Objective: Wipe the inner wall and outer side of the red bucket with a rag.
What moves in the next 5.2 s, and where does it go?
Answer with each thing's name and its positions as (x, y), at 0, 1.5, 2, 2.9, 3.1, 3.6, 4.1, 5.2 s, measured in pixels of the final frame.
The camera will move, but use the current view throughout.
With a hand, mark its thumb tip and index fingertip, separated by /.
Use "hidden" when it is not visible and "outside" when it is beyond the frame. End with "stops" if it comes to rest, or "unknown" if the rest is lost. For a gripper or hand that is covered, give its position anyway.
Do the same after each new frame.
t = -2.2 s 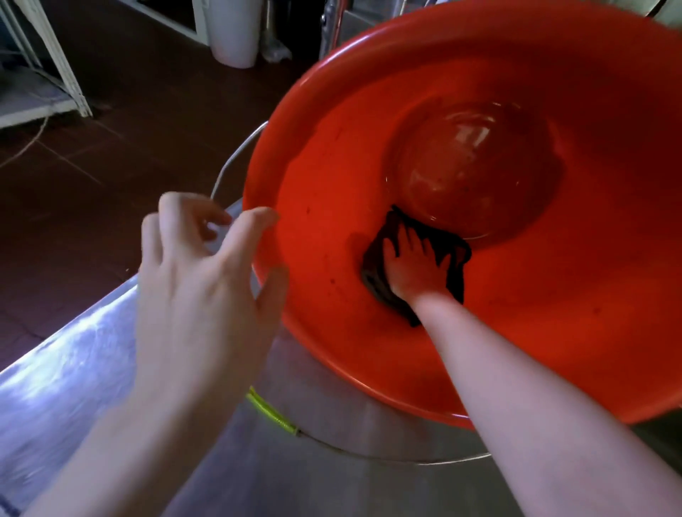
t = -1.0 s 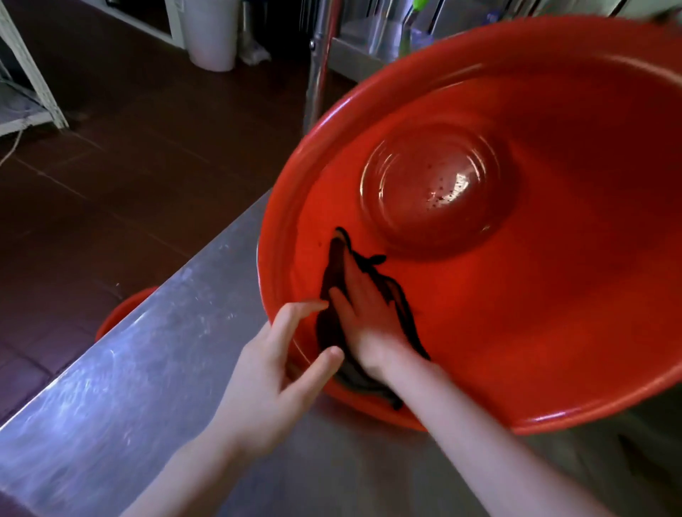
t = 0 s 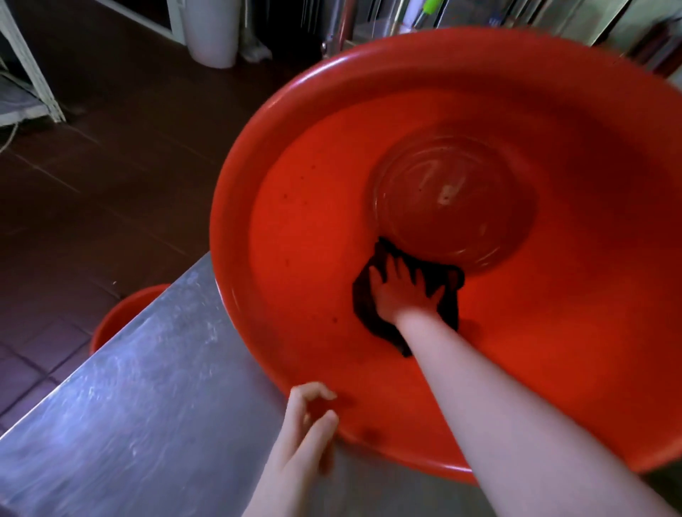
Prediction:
red plastic bucket with wire handle: (458, 240) (449, 277) (455, 286) (517, 237) (488, 208) (501, 187) (504, 155) (504, 160)
dark grey and yellow rag: (405, 293) (350, 358) (360, 325) (377, 338) (388, 324) (495, 168) (414, 199) (442, 239)
left hand: (339, 429)/(337, 405) (280, 371)/(283, 323) (273, 356)/(274, 312) (330, 188)/(372, 99) (318, 174)/(355, 89) (344, 92)/outside (331, 72)/(389, 4) (341, 70)/(392, 2)
right hand: (373, 269)/(390, 254) (303, 346)/(325, 298) (323, 296)/(349, 269) (342, 284)/(357, 240) (369, 299)/(356, 259) (490, 153)/(494, 114) (380, 214)/(389, 176) (424, 259)/(436, 216)

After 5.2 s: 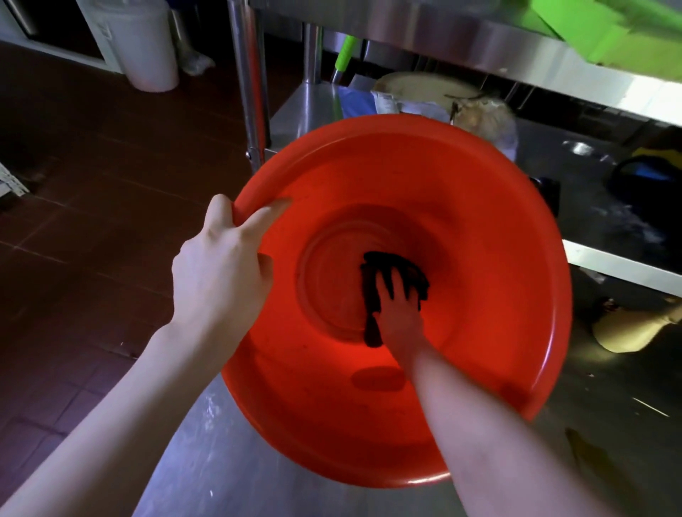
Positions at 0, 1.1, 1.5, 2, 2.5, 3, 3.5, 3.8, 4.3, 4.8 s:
red plastic bucket with wire handle: (392, 298) (392, 302) (399, 302) (399, 304) (402, 316) (422, 320) (425, 326) (419, 325) (434, 318) (433, 316)
dark grey and yellow rag: (390, 290) (350, 302) (345, 257) (393, 296) (340, 315) (432, 297) (340, 335) (417, 324) (424, 253) (361, 246)
left hand: (253, 253)/(279, 194) (246, 259)/(278, 196) (252, 264)/(283, 203) (258, 269)/(286, 207) (252, 283)/(284, 220) (281, 286)/(317, 224) (283, 286)/(317, 225) (278, 285)/(313, 224) (283, 295)/(319, 228) (290, 295)/(320, 227)
right hand: (379, 310)/(382, 270) (348, 328)/(329, 327) (338, 281)/(320, 246) (375, 329)/(381, 281) (332, 332)/(312, 310) (409, 309)/(410, 298) (328, 342)/(318, 317) (398, 333)/(399, 325) (406, 261)/(401, 228) (343, 267)/(327, 250)

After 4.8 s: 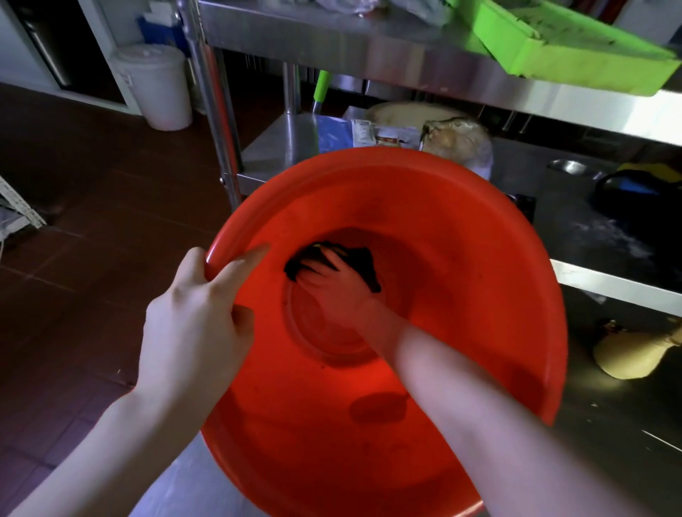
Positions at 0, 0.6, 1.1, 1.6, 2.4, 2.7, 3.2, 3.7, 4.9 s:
red plastic bucket with wire handle: (382, 336) (376, 341) (373, 335) (368, 339) (279, 345) (229, 408) (189, 427) (191, 442) (182, 415)
dark grey and yellow rag: (335, 267) (390, 265) (340, 271) (358, 320) (461, 395) (451, 507) outside (133, 374) (338, 363)
left hand: (231, 314)/(261, 244) (227, 306)/(253, 241) (215, 312)/(242, 246) (214, 310)/(237, 245) (199, 327)/(187, 274) (179, 462)/(180, 337) (231, 471)/(219, 373) (83, 294)/(101, 309) (68, 274)/(108, 272)
right hand: (315, 289)/(301, 272) (377, 290)/(362, 250) (319, 294)/(323, 257) (361, 334)/(337, 325) (497, 405)/(476, 332) (482, 516)/(495, 450) outside (123, 396)/(144, 335) (331, 333)/(344, 313)

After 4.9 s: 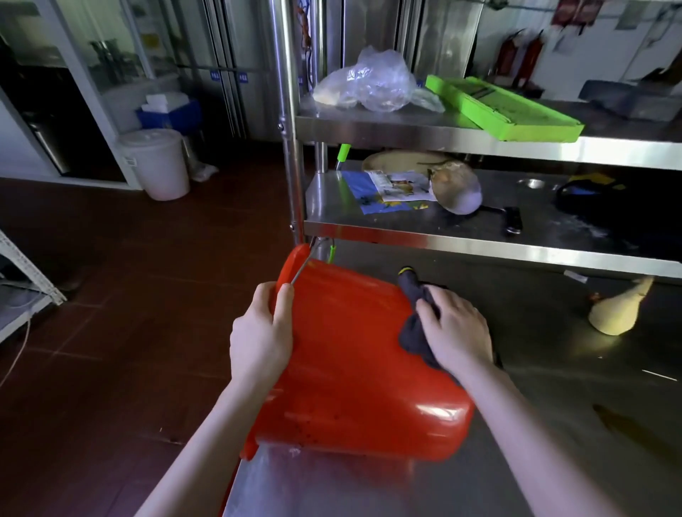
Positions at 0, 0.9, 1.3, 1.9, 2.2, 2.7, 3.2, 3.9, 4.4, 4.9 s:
red plastic bucket with wire handle: (354, 360) (394, 352) (393, 360) (392, 355) (396, 354) (393, 355) (391, 362) (403, 361) (398, 363) (402, 371)
dark grey and yellow rag: (428, 325) (363, 310) (433, 324) (432, 313) (402, 299) (449, 313) (369, 331) (381, 309) (365, 307) (435, 327)
left hand: (283, 281)/(284, 283) (305, 354)/(309, 335) (333, 281)/(318, 255) (324, 301)/(313, 273) (324, 312)/(315, 278) (312, 341)/(303, 303) (336, 268)/(312, 222) (321, 322)/(313, 271) (324, 352)/(305, 293) (325, 291)/(305, 230)
right hand: (422, 304)/(422, 294) (330, 304)/(336, 278) (413, 316)/(413, 293) (416, 301)/(415, 283) (375, 285)/(376, 270) (438, 281)/(435, 281) (333, 336)/(336, 296) (354, 300)/(356, 276) (329, 300)/(334, 278) (414, 312)/(415, 289)

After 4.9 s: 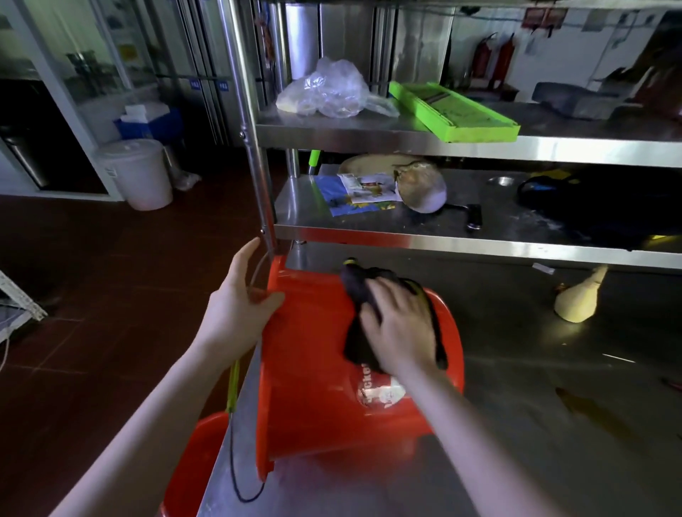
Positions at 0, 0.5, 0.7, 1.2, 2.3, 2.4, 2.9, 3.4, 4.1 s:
red plastic bucket with wire handle: (354, 362) (348, 328) (341, 328) (347, 347) (341, 341) (342, 348) (341, 354) (342, 350) (349, 351)
dark grey and yellow rag: (390, 320) (331, 303) (415, 297) (321, 311) (407, 303) (350, 292) (385, 319) (328, 309) (322, 322)
left hand: (280, 290)/(258, 233) (278, 322)/(263, 265) (278, 335)/(259, 274) (280, 273)/(254, 246) (273, 320)/(267, 281) (272, 322)/(265, 286) (266, 277)/(263, 263) (258, 300)/(257, 274) (274, 254)/(274, 246)
right hand: (369, 306)/(372, 285) (305, 304)/(306, 278) (402, 277)/(404, 270) (285, 310)/(292, 280) (390, 277)/(390, 273) (321, 281)/(324, 266) (361, 310)/(366, 289) (297, 307)/(301, 280) (279, 326)/(286, 289)

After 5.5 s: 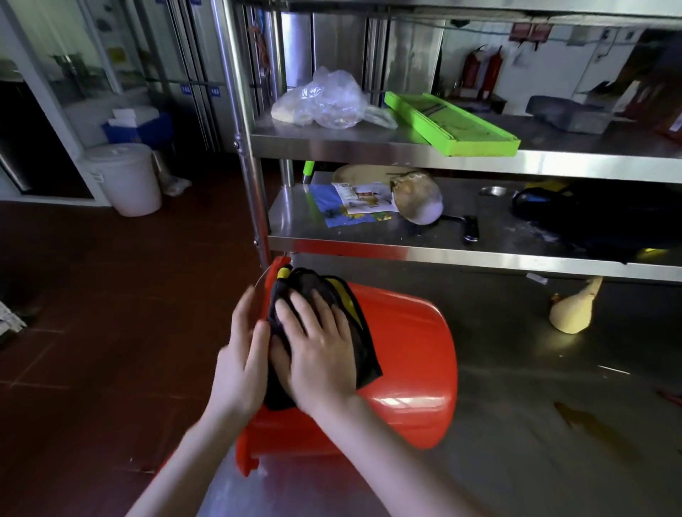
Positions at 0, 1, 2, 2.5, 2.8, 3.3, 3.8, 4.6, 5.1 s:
red plastic bucket with wire handle: (347, 369) (345, 361) (345, 380) (341, 361) (337, 355) (338, 348) (330, 354) (326, 385) (327, 367)
dark grey and yellow rag: (320, 335) (420, 323) (354, 309) (408, 315) (406, 333) (391, 297) (323, 285) (346, 356) (367, 357)
left hand: (264, 316)/(258, 285) (259, 343)/(262, 313) (291, 293)/(273, 268) (291, 296)/(274, 256) (291, 303)/(266, 258) (276, 357)/(254, 307) (252, 350)/(252, 310) (259, 299)/(255, 266) (258, 327)/(250, 274)
right hand: (278, 335)/(285, 304) (404, 305)/(405, 294) (325, 287)/(328, 279) (389, 297)/(390, 283) (380, 333)/(382, 308) (376, 273)/(376, 282) (299, 260)/(305, 262) (311, 368)/(313, 325) (334, 372)/(335, 329)

